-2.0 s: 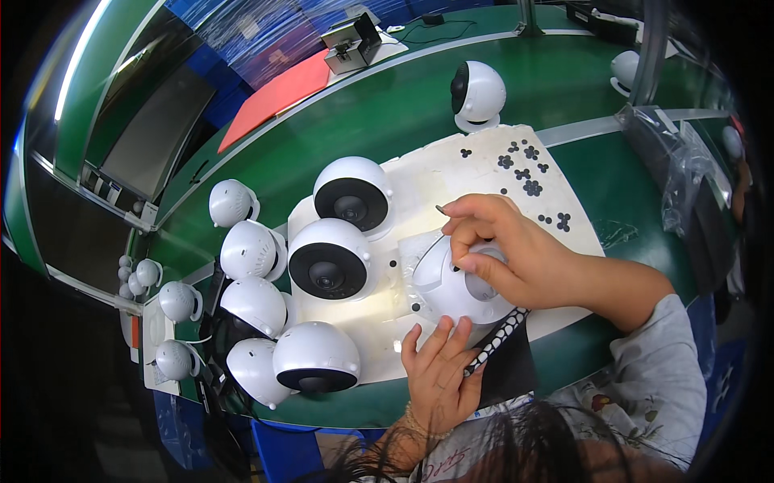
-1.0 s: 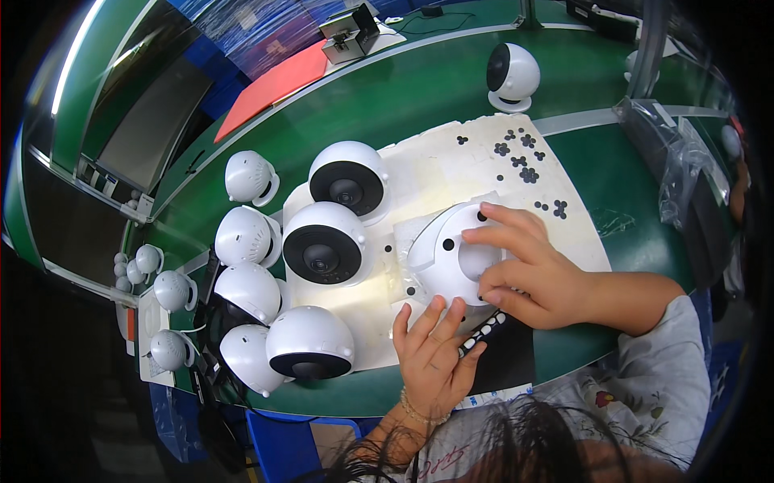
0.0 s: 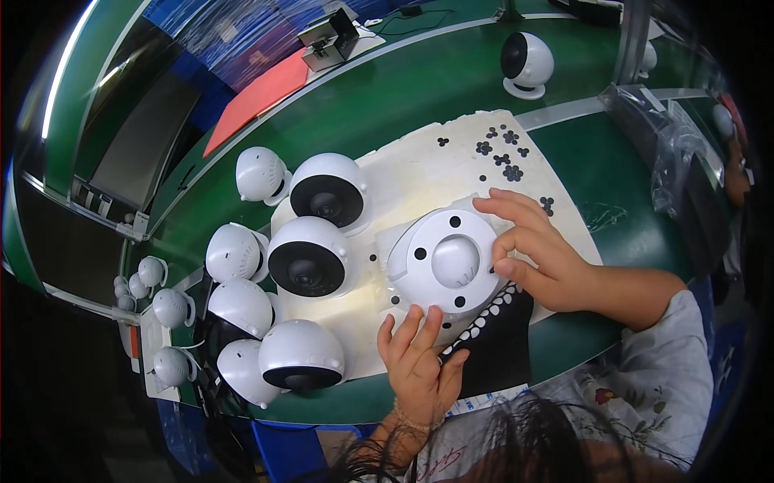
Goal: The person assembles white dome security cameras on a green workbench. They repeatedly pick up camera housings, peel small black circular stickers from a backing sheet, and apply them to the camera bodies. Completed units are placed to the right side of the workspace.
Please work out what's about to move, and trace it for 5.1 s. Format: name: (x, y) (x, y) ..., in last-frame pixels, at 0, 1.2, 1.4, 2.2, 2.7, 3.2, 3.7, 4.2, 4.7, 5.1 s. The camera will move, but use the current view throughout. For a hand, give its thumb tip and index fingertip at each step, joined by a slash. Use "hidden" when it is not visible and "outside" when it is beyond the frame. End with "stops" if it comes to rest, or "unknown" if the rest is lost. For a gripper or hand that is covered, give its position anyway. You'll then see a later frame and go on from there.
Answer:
black sticker backing sheet: (493, 344) (490, 344) (486, 343) (485, 356) (483, 350) (478, 360) (479, 367) (479, 340) (482, 376) (485, 337)
white dome camera: (445, 260) (453, 118) (483, 65) (591, 39) stops
white dome camera: (527, 63) (527, 63) (527, 63) (510, 160) (438, 259) stops
left hand: (465, 348)/(438, 331) (453, 360)/(440, 348) (455, 356)/(443, 347) (452, 357)/(441, 350) (452, 351)/(428, 343) (449, 355)/(431, 351) (450, 350)/(436, 345) (460, 351)/(448, 342) (453, 344)/(440, 336) (455, 351)/(448, 340)
right hand: (501, 271)/(500, 259) (482, 136)/(481, 140) (480, 114)/(473, 106) (524, 131)/(505, 107) (437, 230)/(413, 210) (499, 338)/(480, 316) (493, 342)/(471, 345) (488, 402)/(459, 412) (474, 365)/(462, 355) (469, 215)/(446, 148)

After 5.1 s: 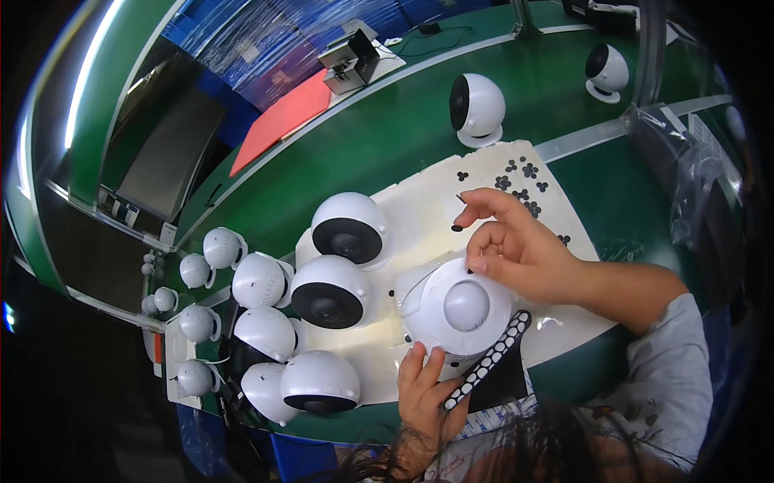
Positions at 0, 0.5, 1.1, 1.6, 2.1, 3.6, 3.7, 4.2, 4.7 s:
black sticker backing sheet: (493, 374) (496, 374) (491, 382) (493, 380) (494, 373) (489, 387) (489, 388) (491, 391) (493, 385)
white dome camera: (456, 307) (458, 304) (457, 315) (461, 316) (452, 324) (398, 352) (407, 346) (418, 342) (421, 348)
white dome camera: (476, 109) (476, 109) (512, 89) (538, 84) (618, 130) (643, 146) stops
right hand: (482, 264)/(462, 197) (489, 272)/(473, 220) (511, 105)/(535, 61) (548, 71)/(587, 52) (634, 111)/(655, 97) (488, 327)/(472, 318) (492, 340)/(484, 332) (486, 347)/(484, 340) (508, 354)/(495, 326)

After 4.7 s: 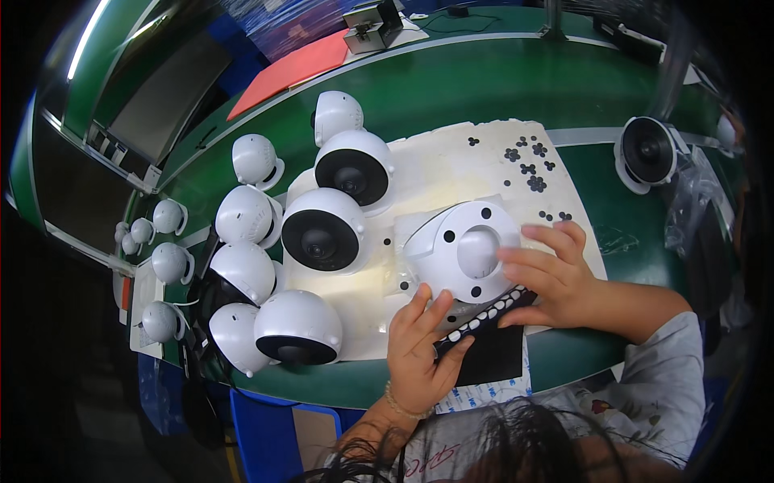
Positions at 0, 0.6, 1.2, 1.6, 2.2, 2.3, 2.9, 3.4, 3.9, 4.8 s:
black sticker backing sheet: (489, 347) (488, 344) (487, 344) (487, 341) (486, 340) (484, 341) (494, 343) (492, 349) (486, 352) (470, 341)
white dome camera: (462, 251) (465, 252) (463, 252) (464, 250) (462, 252) (474, 247) (600, 67) (705, 104) stops
white dome camera: (337, 118) (337, 118) (337, 118) (337, 118) (337, 118) (337, 118) (337, 118) (488, 59) (473, 242) (463, 246)
left hand: (465, 336)/(455, 320) (457, 337)/(444, 325) (461, 343)/(447, 330) (460, 340)/(447, 328) (455, 336)/(437, 327) (454, 336)/(440, 322) (470, 348)/(461, 324) (462, 359)/(469, 332) (458, 353)/(447, 346) (437, 342)/(423, 344)
right hand: (507, 314)/(502, 278) (530, 306)/(528, 299) (515, 275)/(515, 265) (530, 270)/(516, 263) (520, 258)/(503, 232) (509, 260)/(491, 247) (565, 127)/(561, 120) (480, 113)/(481, 100) (486, 195)/(475, 195) (530, 294)/(521, 272)

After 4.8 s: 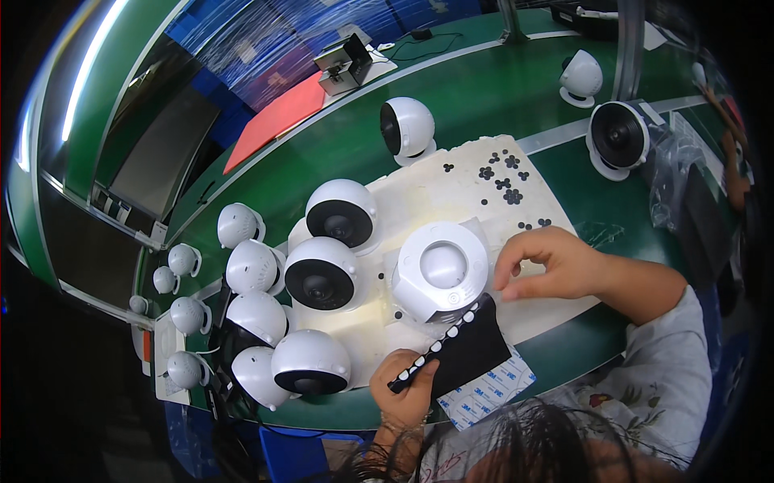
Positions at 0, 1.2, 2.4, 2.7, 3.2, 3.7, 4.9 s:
black sticker backing sheet: (467, 355) (478, 369) (474, 363) (473, 361) (469, 358) (472, 358) (479, 360)
white dome camera: (408, 129) (649, 186) (657, 198) stops
left hand: (436, 359)/(423, 363) (449, 354)/(433, 345) (434, 364)/(421, 363) (436, 360)/(422, 364) (443, 362)/(428, 364) (449, 355)/(443, 345) (457, 373)/(463, 347)
right hand: (509, 305)/(498, 286) (657, 204)/(666, 146) (517, 321)/(500, 301) (503, 336)/(482, 297) (510, 320)/(496, 296) (516, 298)/(500, 253) (443, 272)/(412, 235)

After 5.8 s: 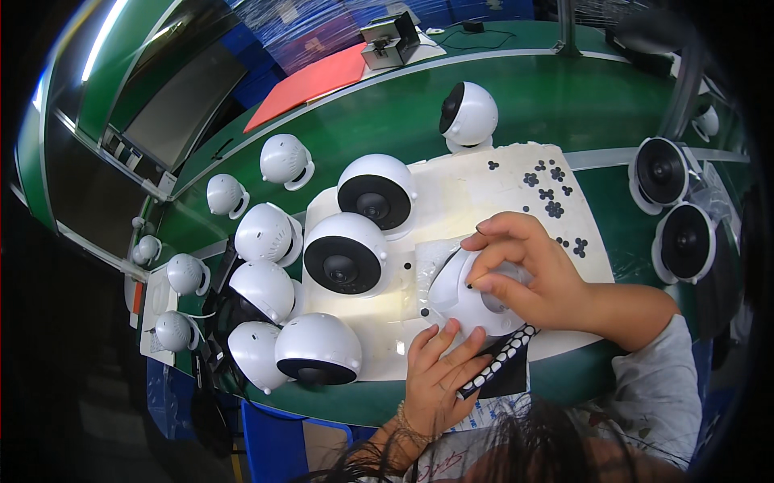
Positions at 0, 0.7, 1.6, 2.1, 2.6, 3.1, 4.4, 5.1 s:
black sticker backing sheet: (501, 373) (500, 374) (500, 375) (504, 368) (507, 363) (505, 364) (513, 358) (493, 368)
white dome camera: (476, 291) (487, 284) (491, 281) (494, 277) (508, 271) (513, 271) (548, 85) (548, 85)
white dome camera: (468, 115) (468, 115) (468, 115) (468, 115) (468, 115) (468, 115) (613, 97) (443, 168)
left hand: (473, 376)/(488, 354) (474, 371)/(483, 356) (483, 366)/(481, 355) (481, 365)/(476, 355) (478, 365)/(476, 357) (478, 365)/(475, 355) (481, 385)/(492, 361) (466, 381)/(467, 363)
right hand: (488, 286)/(477, 231) (517, 330)/(511, 322) (524, 350)/(514, 320) (542, 317)/(537, 310) (537, 291)/(531, 284) (544, 290)/(538, 272) (616, 84)/(637, 86) (460, 152)/(465, 127)

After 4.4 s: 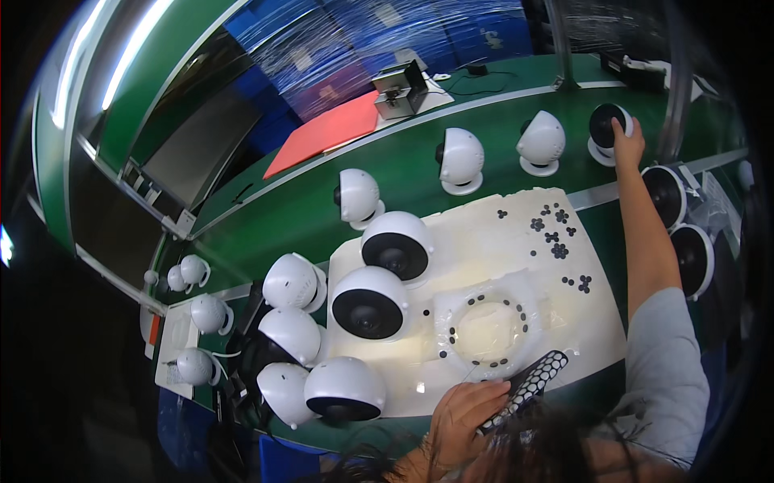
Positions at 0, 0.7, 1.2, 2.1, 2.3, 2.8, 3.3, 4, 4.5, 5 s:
black sticker backing sheet: (525, 390) (507, 399) (428, 409) (413, 445) (452, 444) (484, 414) (491, 413) (487, 434) (500, 403) (506, 401)
white dome camera: (611, 130) (459, 221) (384, 265) stops
white dome camera: (397, 246) (397, 246) (327, 265) stops
white dome camera: (460, 159) (460, 159) (460, 159) (520, 138) (506, 233) (492, 329) stops
white dome camera: (358, 197) (358, 197) (358, 197) (358, 197) (358, 197) (358, 197) (495, 142) (643, 229) stops
left hand: (497, 415)/(506, 393) (483, 412)/(483, 396) (401, 412)/(393, 403) (392, 436)/(396, 427) (424, 439)/(431, 431) (462, 418)/(464, 407) (467, 428)/(469, 406) (469, 428)/(466, 417) (470, 403)/(461, 390) (472, 397)/(461, 394)
right hand: (613, 117)/(633, 113) (472, 205)/(476, 179) (398, 254)/(399, 218) (541, 129)/(538, 127) (552, 183)/(515, 195) (501, 235)/(505, 201) (500, 149)/(526, 131) (564, 322)/(564, 283) (541, 319)/(539, 276) (543, 374)/(535, 364)

